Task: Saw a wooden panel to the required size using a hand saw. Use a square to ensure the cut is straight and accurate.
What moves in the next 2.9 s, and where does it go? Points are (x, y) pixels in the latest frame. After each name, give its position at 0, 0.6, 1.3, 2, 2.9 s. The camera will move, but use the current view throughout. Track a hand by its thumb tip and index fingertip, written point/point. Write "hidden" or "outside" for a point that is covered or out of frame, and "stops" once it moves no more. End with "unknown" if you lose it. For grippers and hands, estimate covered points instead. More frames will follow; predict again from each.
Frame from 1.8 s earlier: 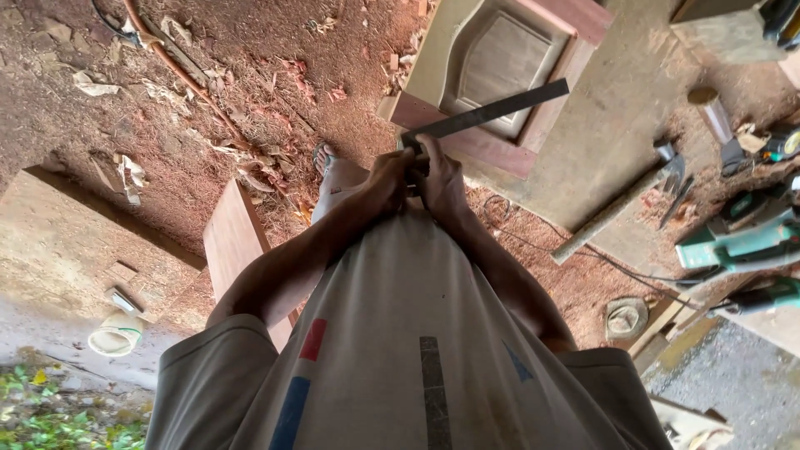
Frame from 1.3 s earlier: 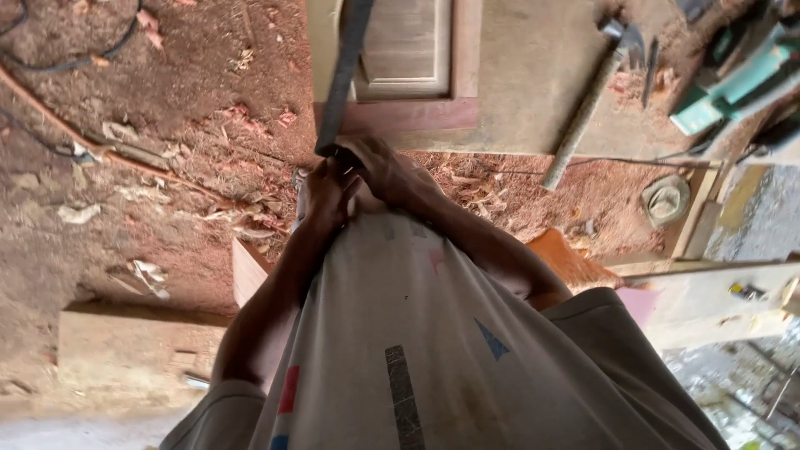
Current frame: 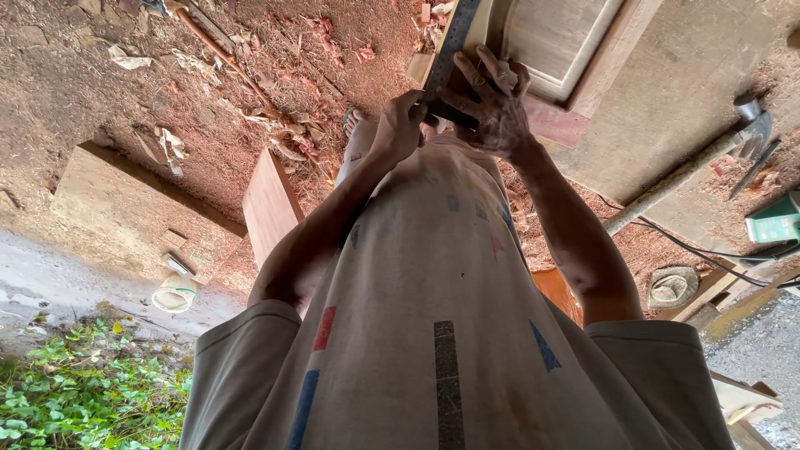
left hand: (421, 105)/(428, 113) (400, 95)/(409, 93) (416, 76)/(423, 78) (423, 73)/(422, 94) (383, 158)/(379, 156)

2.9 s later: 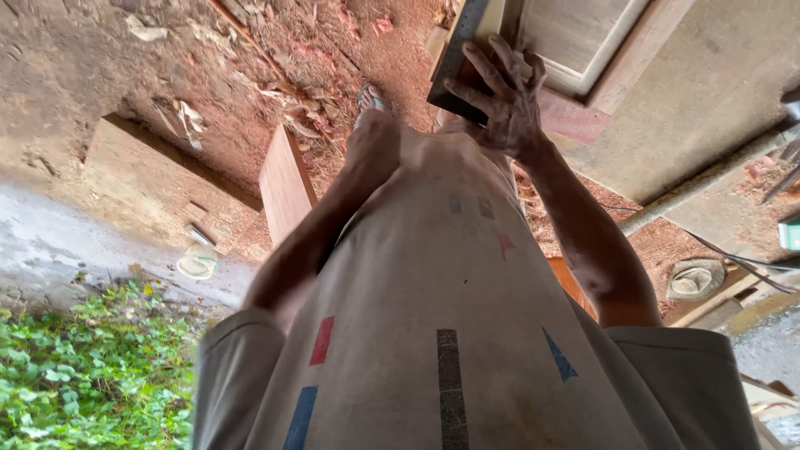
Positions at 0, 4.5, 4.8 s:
metal try square: (455, 45) hidden outside
left hand: (386, 141)/(382, 139) outside outside

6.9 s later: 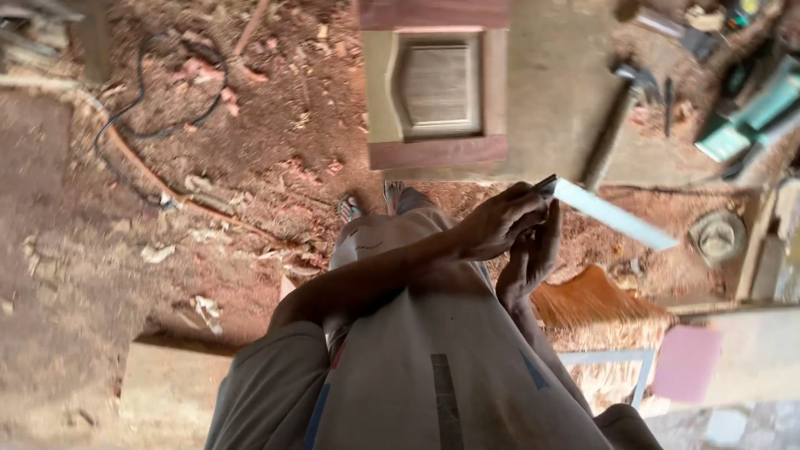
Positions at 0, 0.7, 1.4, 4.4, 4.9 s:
metal try square: (602, 210) (510, 101) (496, 60) hidden hidden
left hand: (541, 216)/(545, 212) (475, 69)/(479, 57) (439, 12)/outside unknown
right hand: (524, 234)/(561, 202) (546, 156)/(538, 154) (502, 140)/(499, 144) (548, 101)/(536, 103) (553, 100)/(543, 93)

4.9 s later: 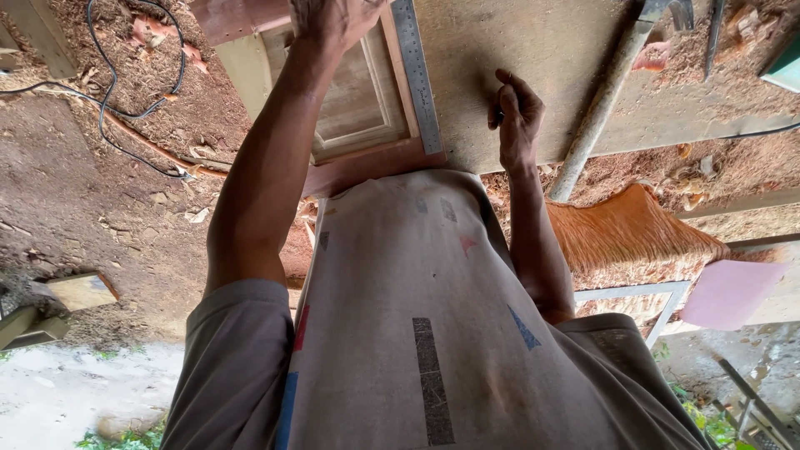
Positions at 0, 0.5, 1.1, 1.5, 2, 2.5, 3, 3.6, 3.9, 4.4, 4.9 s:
right hand: (506, 85)/(495, 72) outside outside outside outside outside outside outside outside outside/(441, 14) outside

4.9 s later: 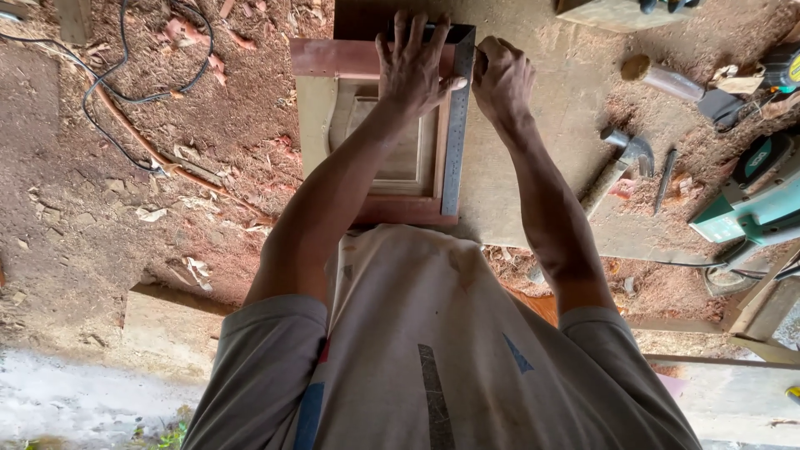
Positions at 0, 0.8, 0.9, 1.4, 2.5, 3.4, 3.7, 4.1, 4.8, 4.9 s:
metal try square: (458, 115) (456, 111) (451, 127) (453, 185) (459, 183) (456, 181) (457, 175) stops
small marking nail: (476, 49) (556, 211) (546, 218) (507, 251) (501, 236) (473, 211) (466, 204) stops
left hand: (467, 81)/(443, 14) (428, 147)/(439, 117) (421, 187)/(442, 164) (424, 234)/(447, 230) (424, 226)/(450, 222) stops
right hand: (484, 43)/(480, 60) (557, 217)/(551, 214) (547, 225)/(544, 222) (508, 259)/(504, 254) (502, 241)/(497, 238) (477, 217)/(470, 215) (467, 208)/(462, 208) stops

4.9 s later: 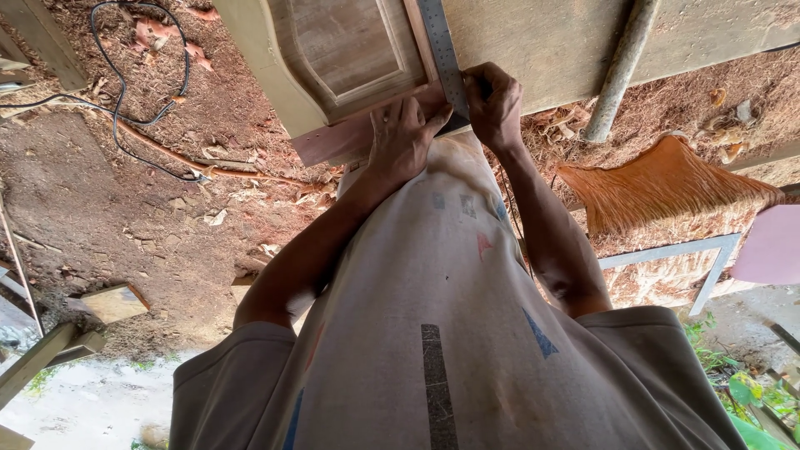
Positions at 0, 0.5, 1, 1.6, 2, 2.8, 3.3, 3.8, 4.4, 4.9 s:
metal try square: (440, 45) (414, 16) (437, 45) (436, 27) (444, 21) (457, 3) outside outside stops
wooden cabinet door panel: (340, 45) (340, 45) (340, 45) (340, 45) (340, 45) (340, 45) (340, 45) (340, 45) (344, 39) (354, 29)
hand saw: hidden hidden hidden hidden outside outside outside outside outside (179, 270)
small marking nail: (464, 74) (469, 70) (474, 66) hidden hidden hidden hidden hidden outside outside
left hand: (426, 126)/(452, 106) (430, 128)/(446, 111) (426, 127)/(450, 106) (428, 126)/(444, 119) (438, 132)/(439, 131) (428, 133)/(433, 127) (500, 77)/(508, 73) outside outside (271, 256)/(282, 260)
right hand: (472, 80)/(461, 82) (462, 93)/(453, 93) (487, 70)/(476, 77) (465, 81)/(460, 80) (469, 84)/(468, 88) (527, 138)/(523, 137) (531, 117)/(532, 108) outside (368, 161)/(353, 119) (383, 132)/(358, 98)

